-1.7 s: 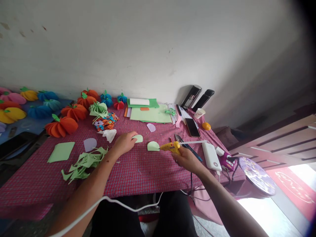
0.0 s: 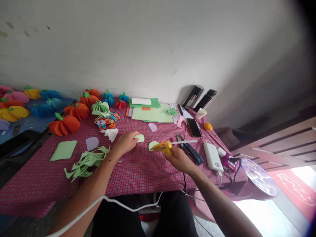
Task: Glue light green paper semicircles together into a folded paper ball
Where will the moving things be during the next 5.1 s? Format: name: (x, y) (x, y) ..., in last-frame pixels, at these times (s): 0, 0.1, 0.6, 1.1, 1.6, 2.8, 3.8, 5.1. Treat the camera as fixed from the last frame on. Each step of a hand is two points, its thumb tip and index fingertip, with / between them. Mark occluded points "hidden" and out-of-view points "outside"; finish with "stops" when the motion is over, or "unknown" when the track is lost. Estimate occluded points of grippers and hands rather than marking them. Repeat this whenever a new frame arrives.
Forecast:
yellow hot glue gun: (165, 147) (165, 147) (170, 148) (165, 147) (168, 148) (172, 148) (196, 145) (197, 147)
light green paper semicircle: (140, 138) (140, 138) (140, 138) (140, 138) (140, 138) (140, 138) (141, 138) (156, 144)
left hand: (137, 138)/(140, 137) (137, 138)/(140, 137) (138, 138)/(140, 137) (137, 138)/(140, 137) (137, 138)/(140, 137) (138, 138)/(140, 138) (140, 136)/(140, 137) (154, 142)/(154, 141)
right hand: (165, 154)/(166, 155) (165, 154)/(166, 155) (170, 154)/(170, 155) (165, 153)/(165, 154) (168, 155)/(168, 155) (172, 155)/(171, 154) (197, 148)/(202, 153) (161, 144)/(162, 147)

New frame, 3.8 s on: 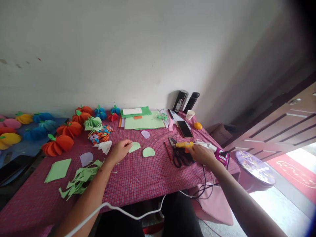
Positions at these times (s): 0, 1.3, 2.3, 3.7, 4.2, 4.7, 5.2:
light green paper semicircle: (134, 147) (149, 151) (149, 152) hidden hidden hidden hidden
red pencil: (167, 151) (167, 151) (167, 151) (165, 145) (150, 150) (157, 153) (150, 152)
left hand: (132, 144)/(134, 146) (147, 149)/(147, 148) (146, 151)/(147, 150) (141, 154)/(149, 156) (143, 159)/(146, 162) unknown
right hand: (188, 148)/(192, 152) (154, 149)/(156, 153) (154, 150)/(155, 153) (168, 150)/(168, 150) (155, 157)/(153, 154) (159, 156)/(157, 156) (152, 161)/(149, 156)

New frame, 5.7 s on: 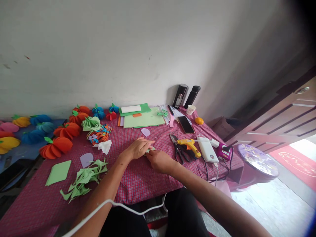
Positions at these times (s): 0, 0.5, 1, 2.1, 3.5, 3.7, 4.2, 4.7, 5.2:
layered stack of light green paper semicircles: (149, 150) (149, 152) (149, 151) (139, 133) stops
red pencil: (154, 154) (157, 158) hidden (161, 143) stops
left hand: (150, 145)/(155, 147) (148, 143)/(154, 144) (147, 155)/(146, 150) (136, 134)/(134, 133) (138, 138)/(139, 132) (135, 136)/(138, 131) (138, 136)/(138, 131) (135, 134)/(137, 131) (139, 137)/(138, 132)
right hand: (151, 160)/(148, 158) (163, 164)/(156, 157) (155, 149)/(153, 148) (141, 136)/(143, 138) (144, 135)/(143, 134) (144, 135)/(142, 135) (144, 137)/(142, 136) (143, 139)/(140, 136) (142, 139)/(140, 136)

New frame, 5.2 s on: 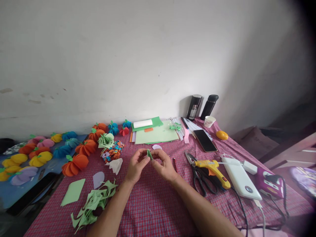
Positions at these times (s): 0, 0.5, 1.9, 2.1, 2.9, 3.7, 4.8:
left hand: (149, 158)/(148, 152) (149, 158)/(148, 152) (143, 152)/(147, 150) (148, 154)/(149, 155) (149, 160)/(151, 152) (147, 156)/(149, 152) (147, 155)/(150, 154)
right hand: (152, 160)/(150, 156) (149, 161)/(149, 154) (154, 156)/(151, 156) (156, 154)/(153, 154) (156, 158)/(154, 161) (151, 162)/(151, 158) (151, 160)/(150, 158)

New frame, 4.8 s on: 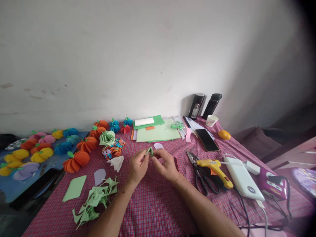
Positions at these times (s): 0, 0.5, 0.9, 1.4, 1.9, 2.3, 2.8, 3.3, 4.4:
left hand: (149, 154)/(152, 152) (149, 153)/(152, 153) (148, 153)/(148, 146) (151, 155)/(153, 156) (150, 155)/(152, 157) (147, 155)/(148, 160) (149, 157)/(149, 159) (149, 156)/(150, 156) (150, 155)/(152, 155)
right hand: (154, 158)/(152, 156) (154, 157)/(152, 156) (155, 155)/(152, 154) (154, 156)/(153, 156) (155, 156)/(154, 157) (156, 155)/(154, 156) (155, 158)/(152, 158) (156, 155)/(154, 158) (156, 155)/(156, 160)

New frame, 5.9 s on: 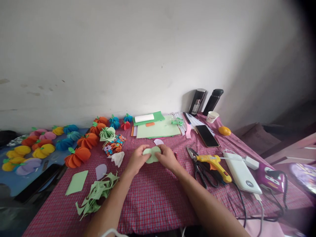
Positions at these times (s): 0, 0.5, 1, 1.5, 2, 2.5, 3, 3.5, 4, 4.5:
layered stack of light green paper semicircles: (152, 155) (153, 165) (151, 168) (153, 170) stops
left hand: (150, 154)/(150, 146) (149, 164)/(150, 154) (151, 165)/(153, 165) (152, 157)/(159, 154) (107, 196)/(114, 191) (94, 193)/(102, 190) (104, 202)/(110, 197) (106, 197)/(109, 198) (108, 157)/(110, 157) (108, 155)/(108, 154)
right hand: (157, 154)/(154, 150) (163, 162)/(162, 156) (157, 165)/(156, 167) (155, 185)/(160, 193) stops

